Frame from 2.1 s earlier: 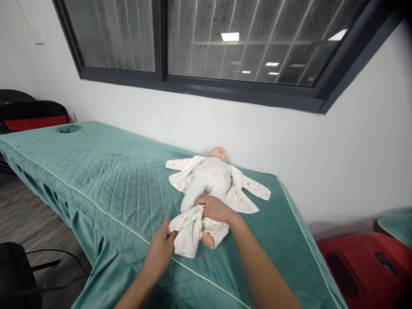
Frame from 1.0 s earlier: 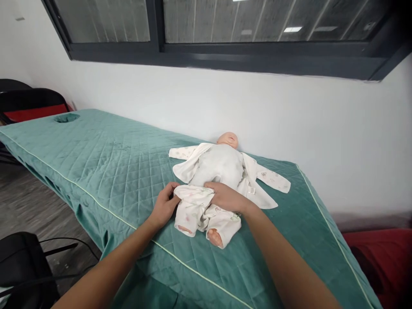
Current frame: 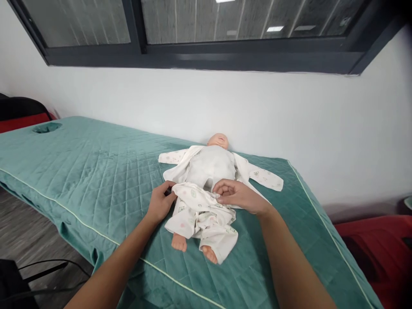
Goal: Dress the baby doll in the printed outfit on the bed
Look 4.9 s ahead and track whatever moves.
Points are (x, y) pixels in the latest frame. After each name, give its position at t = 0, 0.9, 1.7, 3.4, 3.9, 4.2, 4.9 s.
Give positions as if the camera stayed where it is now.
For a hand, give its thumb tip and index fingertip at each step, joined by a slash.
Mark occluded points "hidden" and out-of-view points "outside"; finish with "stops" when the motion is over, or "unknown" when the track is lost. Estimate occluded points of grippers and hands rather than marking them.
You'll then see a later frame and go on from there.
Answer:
white printed baby pants: (201, 216) (204, 214) (207, 210) (208, 211) (209, 210) (209, 210) (207, 212)
left hand: (177, 191)/(179, 189) (214, 184)/(209, 185) (190, 170)/(189, 173) (194, 182)/(193, 180) (201, 177)/(205, 175) (200, 180)/(203, 177) (200, 180)/(201, 181)
right hand: (219, 198)/(215, 192) (215, 181)/(215, 176) (230, 187)/(231, 185) (228, 186)/(230, 180) (230, 182)/(225, 178) (229, 184)/(223, 181) (222, 190)/(218, 189)

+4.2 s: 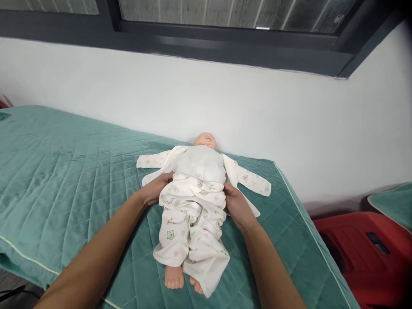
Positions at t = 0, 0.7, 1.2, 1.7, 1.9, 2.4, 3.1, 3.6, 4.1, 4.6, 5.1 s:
white printed baby pants: (192, 225) (190, 228) (190, 228) (191, 225) (192, 225) (190, 222) (190, 228) (191, 225) (192, 211) stops
left hand: (184, 189)/(187, 185) (183, 190)/(185, 190) (182, 191)/(183, 190) (175, 186)/(180, 183) (173, 187)/(177, 185) (172, 175)/(168, 172) (180, 178)/(177, 179) (184, 168)/(179, 171) (179, 161)/(177, 164) (176, 174)/(175, 173) (177, 173)/(179, 172)
right hand: (216, 192)/(210, 188) (208, 200)/(204, 199) (210, 199)/(206, 198) (213, 197)/(208, 197) (213, 197)/(208, 197) (219, 189)/(215, 195) (215, 186)/(217, 184) (210, 180)/(216, 187) (217, 168)/(223, 172) (221, 183)/(223, 182) (215, 173)/(217, 176)

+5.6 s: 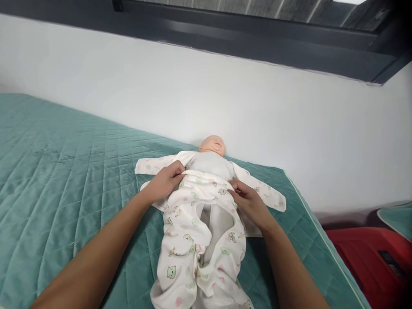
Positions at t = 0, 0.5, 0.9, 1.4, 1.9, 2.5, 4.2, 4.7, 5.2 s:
left hand: (185, 175)/(183, 176) (179, 176)/(179, 178) (179, 186)/(185, 187) (190, 188)/(197, 180) (192, 197)/(200, 184) (197, 188)/(201, 180) (192, 175)/(195, 173) (188, 168)/(188, 167) (201, 173)/(204, 167)
right hand: (228, 188)/(233, 196) (231, 189)/(237, 191) (228, 201)/(228, 195) (232, 190)/(227, 182) (230, 192)/(229, 188) (226, 196)/(228, 192) (233, 197)/(230, 189) (237, 189)/(236, 183) (231, 182)/(229, 181)

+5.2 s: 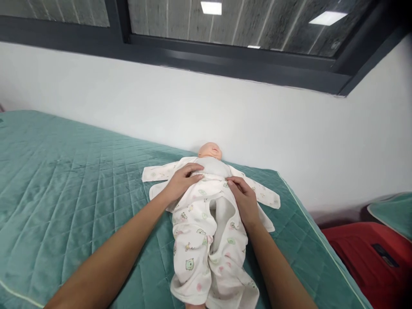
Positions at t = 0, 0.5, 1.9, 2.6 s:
left hand: (203, 175)/(205, 170) (206, 176)/(201, 174) (192, 170)/(189, 174) (187, 174)/(187, 174)
right hand: (229, 181)/(227, 181) (218, 182)/(225, 187) (230, 190)/(230, 190) (230, 187)/(227, 187)

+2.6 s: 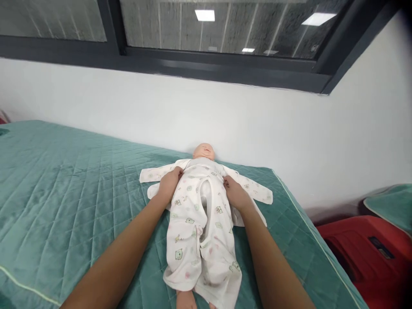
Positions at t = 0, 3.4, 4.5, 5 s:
white printed baby pants: (201, 227) (199, 222) (196, 202) (200, 210)
left hand: (182, 174)/(183, 174) (185, 176)/(186, 176) (195, 164)/(190, 167) (193, 159)/(189, 161)
right hand: (223, 184)/(221, 184) (218, 181)/(213, 178) (209, 168)/(212, 174) (210, 162)/(211, 165)

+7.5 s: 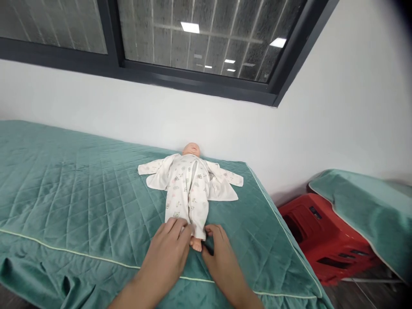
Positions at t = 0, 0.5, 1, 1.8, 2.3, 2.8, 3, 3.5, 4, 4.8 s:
white printed baby pants: (188, 194) (190, 193) (190, 194) (190, 200) (188, 194) (186, 199) (185, 203) (189, 203) stops
left hand: (185, 238)/(194, 234) (201, 231)/(203, 232) (196, 229)/(200, 229) (165, 248)/(170, 235) (168, 252)/(172, 238) (154, 250)/(160, 244) (155, 212)/(162, 203) (178, 194)/(183, 188) (176, 192)/(179, 188) (158, 186)/(161, 181)
right hand: (207, 241)/(203, 231) (211, 228)/(203, 227) (212, 234)/(210, 236) (202, 250)/(194, 234) (184, 238)/(179, 239) (188, 248)/(181, 249) (207, 204)/(201, 203) (203, 196)/(198, 195) (206, 200)/(199, 197) (216, 193)/(214, 194)

